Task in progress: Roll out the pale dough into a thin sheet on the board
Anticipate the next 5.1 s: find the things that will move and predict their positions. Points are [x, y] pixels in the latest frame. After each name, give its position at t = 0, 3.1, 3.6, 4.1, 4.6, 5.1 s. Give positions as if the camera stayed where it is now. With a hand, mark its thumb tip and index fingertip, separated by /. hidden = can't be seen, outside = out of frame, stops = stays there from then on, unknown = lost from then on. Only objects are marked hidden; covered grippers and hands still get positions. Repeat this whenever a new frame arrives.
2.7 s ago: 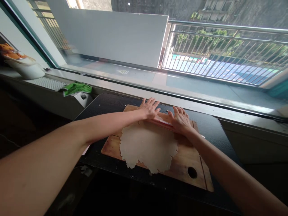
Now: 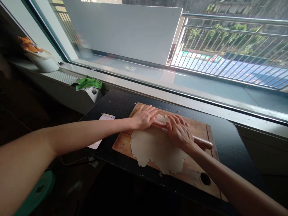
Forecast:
wooden rolling pin with red and white label: [175, 131] hidden [167, 130] stops
pale dough sheet: [158, 145] [150, 137] [153, 139] [164, 140] [163, 144] [162, 145]
left hand: [156, 116]/[157, 111] [152, 121]/[154, 119] [154, 123]/[156, 120] [147, 128]/[146, 120] [154, 128]/[156, 119] [143, 125]/[143, 125]

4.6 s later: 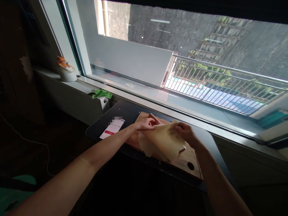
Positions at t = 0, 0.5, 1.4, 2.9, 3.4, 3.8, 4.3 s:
wooden rolling pin with red and white label: [165, 127] [165, 127] [172, 127] [166, 128] stops
pale dough sheet: [162, 141] [161, 141] [157, 137] [154, 142] stops
left hand: [155, 129]/[156, 124] [147, 127]/[147, 127] [157, 139]/[156, 130] [158, 120]/[156, 117] [158, 117]/[158, 114] [158, 118]/[157, 115] [158, 115]/[157, 112]
right hand: [171, 126]/[173, 128] [171, 128]/[170, 130] [175, 136]/[174, 135] [164, 119]/[165, 117] [163, 119]/[164, 117] [163, 120]/[163, 118] [165, 117]/[166, 115]

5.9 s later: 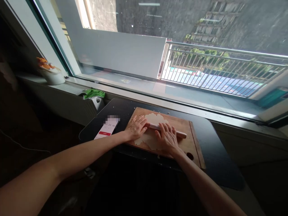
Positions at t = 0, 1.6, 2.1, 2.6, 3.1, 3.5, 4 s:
wooden rolling pin with red and white label: [162, 129] [181, 131] [192, 139] [180, 133] [180, 132] [180, 135] [177, 133]
pale dough sheet: [150, 132] [154, 134] [155, 135] [155, 136] [153, 137] stops
left hand: [147, 125]/[149, 119] [152, 116]/[152, 115] [166, 118]/[165, 119] [166, 118]/[165, 115] [173, 121]/[170, 115] [170, 127]/[171, 122] [166, 123]/[165, 119]
right hand: [158, 129]/[160, 122] [181, 133]/[185, 139] [194, 135]/[195, 140] [179, 122]/[180, 119] [185, 123]/[185, 119] [188, 128]/[186, 123] [184, 125]/[184, 120]

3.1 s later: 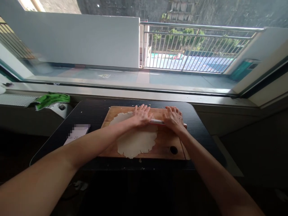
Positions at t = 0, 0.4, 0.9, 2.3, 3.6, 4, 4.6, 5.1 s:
wooden rolling pin with red and white label: [162, 122] [162, 125] [159, 124] [158, 122] [156, 126] [156, 121] [155, 125] [154, 122]
left hand: [152, 113]/[149, 107] [150, 120]/[151, 115] [145, 117]/[146, 112] [145, 113]/[146, 107] [143, 115]/[145, 110] [142, 110]/[143, 105] [139, 114]/[141, 109] [137, 111]/[140, 107]
right hand: [164, 112]/[165, 108] [168, 117]/[167, 111] [164, 115]/[164, 109] [159, 115]/[157, 110] [153, 120]/[152, 114] [153, 116]/[153, 110] [149, 122]/[149, 115] [148, 118]/[148, 113]

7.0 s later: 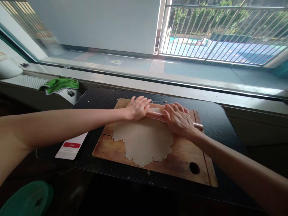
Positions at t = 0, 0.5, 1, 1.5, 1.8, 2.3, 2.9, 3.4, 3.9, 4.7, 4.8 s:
wooden rolling pin with red and white label: [167, 119] [166, 118] [167, 119] [165, 116] [166, 110] [164, 115] [162, 127] [163, 125] [162, 128] [163, 119] [163, 120]
left hand: [149, 103]/[151, 98] [148, 103]/[151, 98] [148, 106]/[151, 100] [148, 103]/[151, 99] [149, 94]/[150, 87] [144, 101]/[146, 93] [151, 109]/[149, 100] [152, 111]/[151, 102] [151, 115]/[151, 104] [150, 100]/[149, 89] [150, 103]/[149, 92]
right hand: [164, 108]/[164, 103] [163, 107]/[164, 102] [162, 110]/[161, 106] [159, 109]/[159, 105] [162, 98]/[164, 94] [156, 110]/[160, 102] [173, 112]/[176, 106] [168, 114]/[170, 108] [166, 116]/[168, 108] [167, 102]/[170, 96] [166, 106]/[168, 99]

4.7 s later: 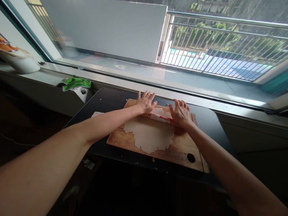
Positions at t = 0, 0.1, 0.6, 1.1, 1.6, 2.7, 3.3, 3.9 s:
wooden rolling pin with red and white label: [166, 119] [165, 120] [165, 118] [164, 118] [164, 117] [164, 121] [165, 112] [165, 110]
left hand: [156, 102]/[155, 93] [155, 105]/[155, 96] [154, 104]/[154, 96] [155, 105]/[153, 97] [154, 101]/[153, 93] [155, 114]/[158, 106] [157, 105]/[160, 97] [156, 95]/[156, 89]
right hand: [170, 105]/[172, 100] [169, 107]/[171, 103] [168, 107]/[170, 102] [167, 108]/[168, 103] [168, 105]/[169, 102] [168, 113]/[167, 110] [168, 104]/[169, 101] [172, 97]/[174, 95]

